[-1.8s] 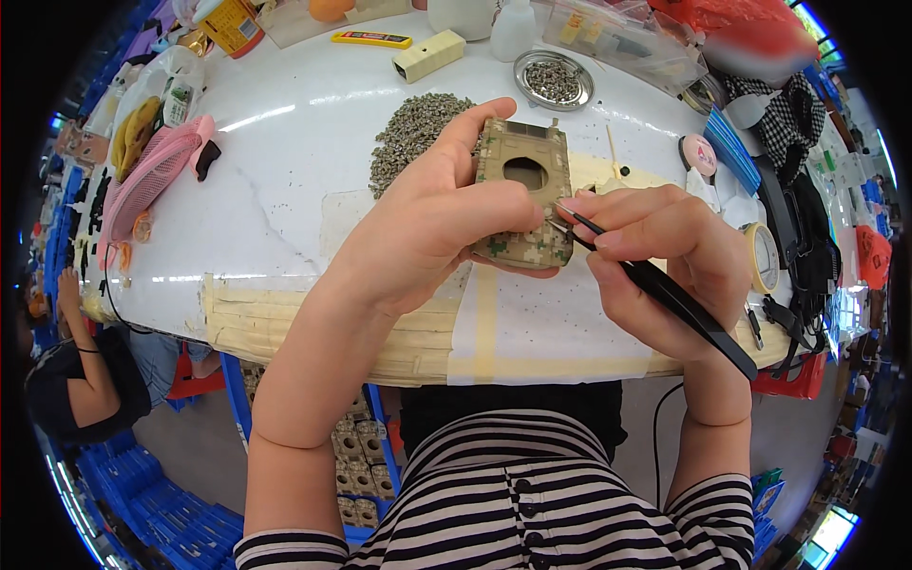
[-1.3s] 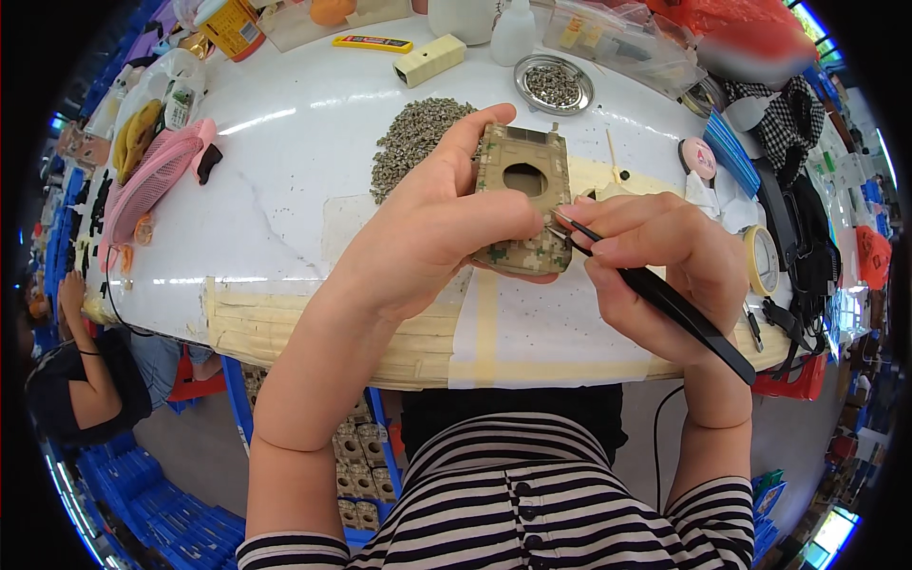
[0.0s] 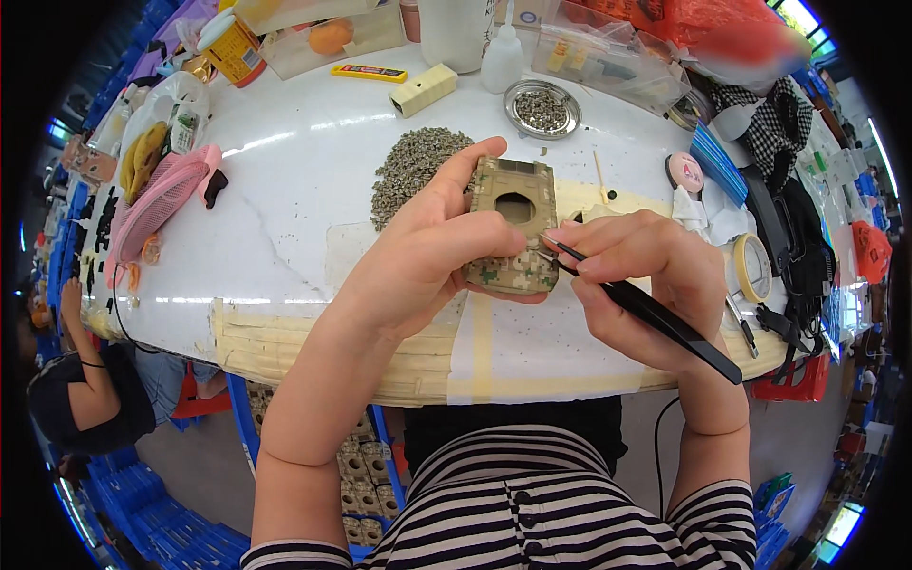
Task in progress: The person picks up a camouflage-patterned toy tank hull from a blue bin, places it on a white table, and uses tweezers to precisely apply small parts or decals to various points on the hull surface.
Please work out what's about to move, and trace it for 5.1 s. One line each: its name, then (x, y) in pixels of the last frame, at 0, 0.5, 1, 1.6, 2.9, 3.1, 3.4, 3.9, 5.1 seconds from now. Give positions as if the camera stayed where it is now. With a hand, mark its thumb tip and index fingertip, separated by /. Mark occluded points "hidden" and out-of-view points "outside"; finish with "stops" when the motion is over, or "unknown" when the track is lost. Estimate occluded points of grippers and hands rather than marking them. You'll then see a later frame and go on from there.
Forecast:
camouflage toy tank hull: (513, 227) (512, 227) (513, 228) (504, 207) (509, 210) (508, 209) (509, 208) hidden (508, 210)
black tweezers: (644, 306) (640, 309) (642, 311) (665, 280) (675, 284) stops
left hand: (507, 233)/(513, 154) (509, 234)/(512, 156) (507, 235)/(511, 158) (504, 215)/(481, 132) (507, 228)/(483, 126) stops
right hand: (583, 278)/(595, 270) (581, 280)/(596, 275) (581, 282)/(595, 278) (587, 296)/(598, 235) (576, 292)/(588, 252) (576, 292)/(588, 252) (575, 292)/(588, 253) (577, 291)/(587, 253) (578, 282)/(586, 246)

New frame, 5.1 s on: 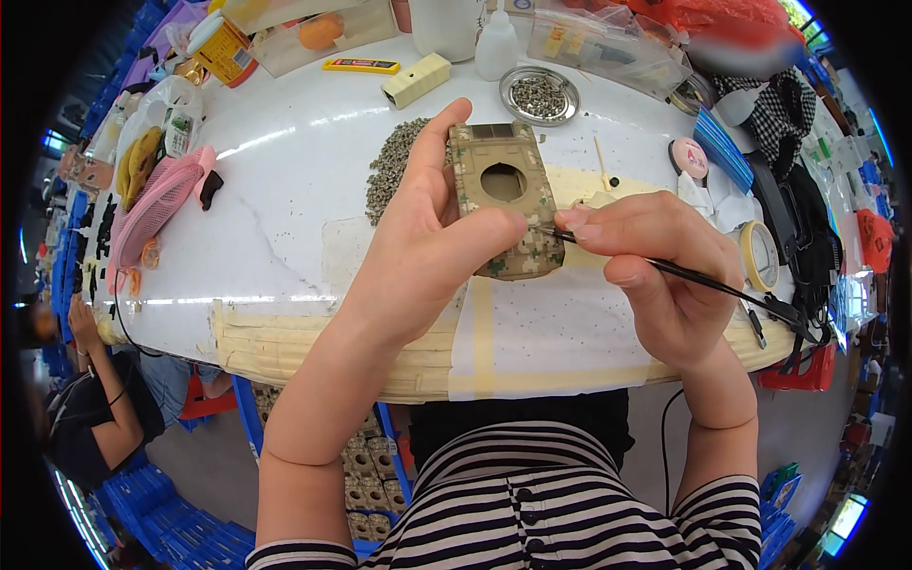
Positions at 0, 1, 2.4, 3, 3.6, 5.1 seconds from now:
right hand: (580, 274)/(587, 237) (576, 286)/(590, 246) (581, 298)/(590, 253) (580, 299)/(588, 253) (594, 305)/(590, 251) (577, 293)/(588, 253)

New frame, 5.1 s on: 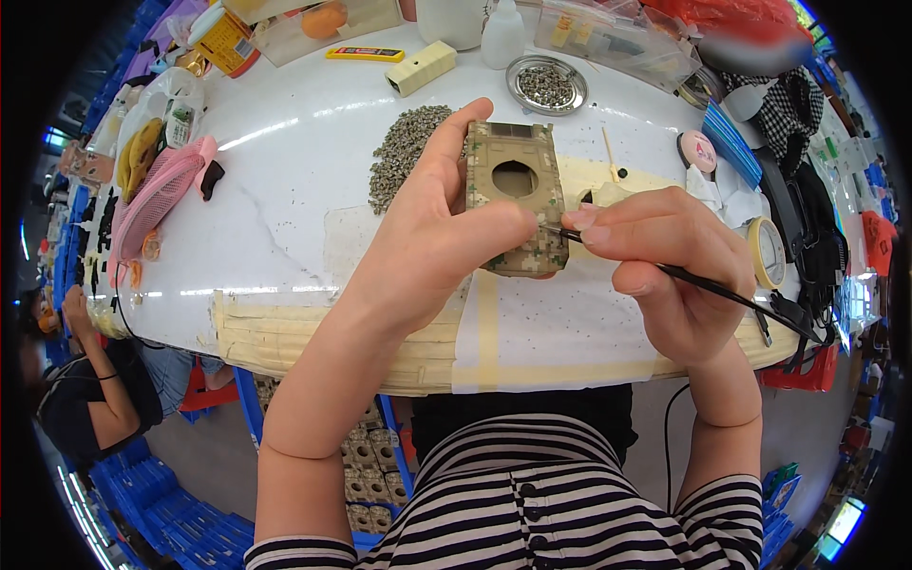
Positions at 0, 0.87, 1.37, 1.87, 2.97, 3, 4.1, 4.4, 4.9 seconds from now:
black tweezers: (688, 278) (687, 277) (683, 279) (681, 283) (681, 287) (681, 285) (693, 269) (697, 259) (694, 270)

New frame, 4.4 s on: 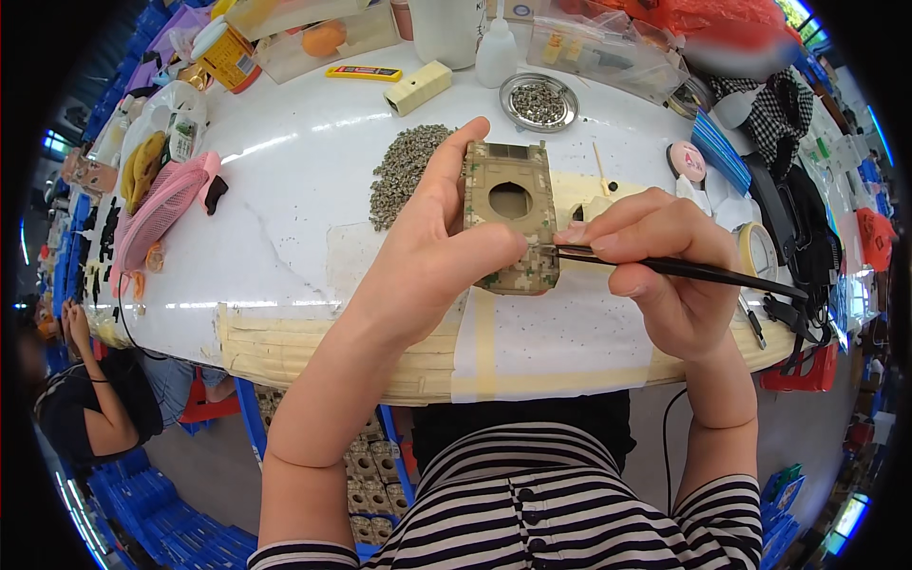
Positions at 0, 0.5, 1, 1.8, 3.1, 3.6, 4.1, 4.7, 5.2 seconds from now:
black tweezers: (681, 266) (679, 277) (678, 277) (673, 285) hidden (668, 291) stops

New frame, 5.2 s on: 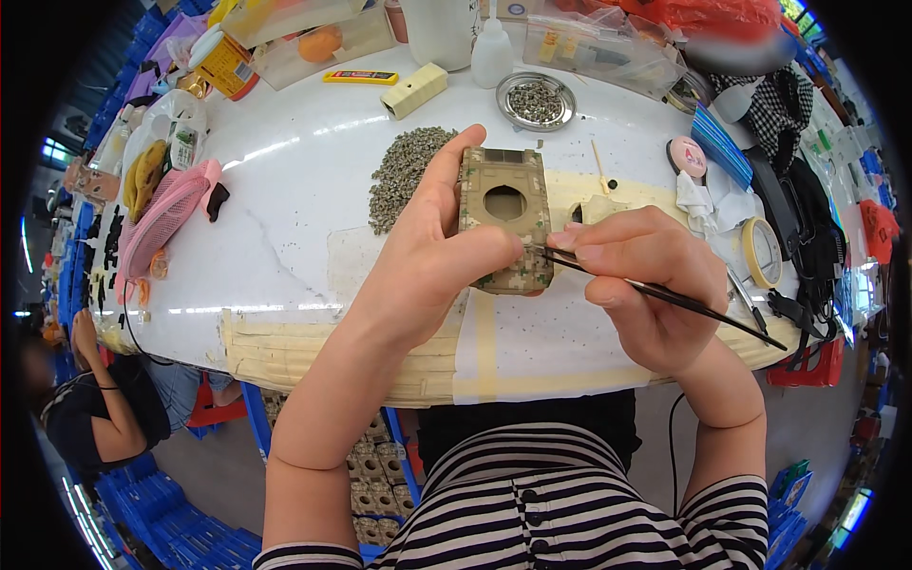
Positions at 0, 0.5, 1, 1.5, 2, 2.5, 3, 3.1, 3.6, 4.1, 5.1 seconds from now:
camouflage toy tank hull: hidden hidden (502, 213) (497, 206) (484, 186) (492, 196) (504, 178) (512, 172) (516, 190) (528, 215) (536, 229)
black tweezers: (664, 294) (662, 296) (713, 254) (742, 283) (731, 245) (736, 246) (715, 271) (705, 275) (686, 264) (731, 246) (687, 236)
small glue applicator stick: hidden hidden hidden (648, 227) (648, 227) (648, 227) (648, 227) (648, 227) (648, 222) (672, 216) (626, 222)
right hand: (562, 299)/(586, 267) (558, 297)/(584, 268) (678, 250)/(669, 214) (705, 252)/(700, 238) (728, 182)/(732, 193) (734, 186)/(737, 196) (682, 233)/(688, 221) (669, 238)/(678, 223) (649, 233)/(659, 216) (660, 224)/(672, 204) (619, 222)/(626, 217)

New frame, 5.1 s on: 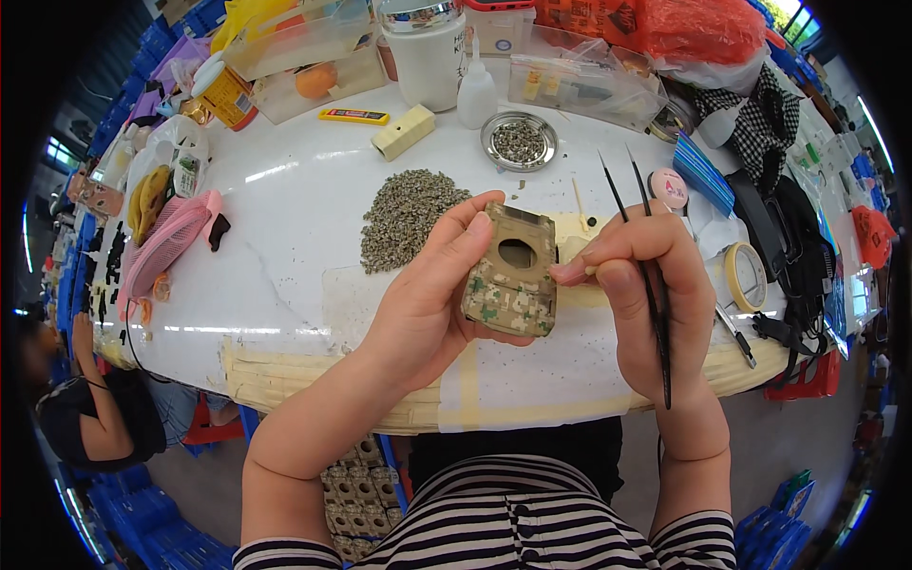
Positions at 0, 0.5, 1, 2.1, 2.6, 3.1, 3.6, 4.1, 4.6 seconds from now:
camouflage toy tank hull: (513, 271) (514, 272) (513, 270) (501, 270) (507, 275) (504, 275) (441, 222) (410, 201) (417, 199)
black tweezers: (651, 278) (650, 278) (673, 276) (680, 302) (640, 291) (649, 286) (663, 282) (670, 330) (584, 405)
small glue applicator stick: (587, 271) (587, 271) (613, 262) (614, 292) (576, 282) (584, 281) (618, 253) (599, 255) (599, 255)
left hand: (468, 207)/(505, 200) (470, 209)/(504, 200) (469, 209)/(503, 198) (468, 217)/(509, 199) (471, 217)/(514, 200) (470, 216)/(513, 199) (405, 191)/(455, 166) (369, 175)/(435, 164) (375, 177)/(434, 160)
right hand: (585, 267)/(591, 262) (586, 268)/(590, 260) (621, 253)/(616, 249) (614, 289)/(625, 269) (575, 280)/(584, 269) (600, 271)/(602, 259) (632, 249)/(643, 240) (614, 365)/(636, 271) (533, 416)/(531, 381)

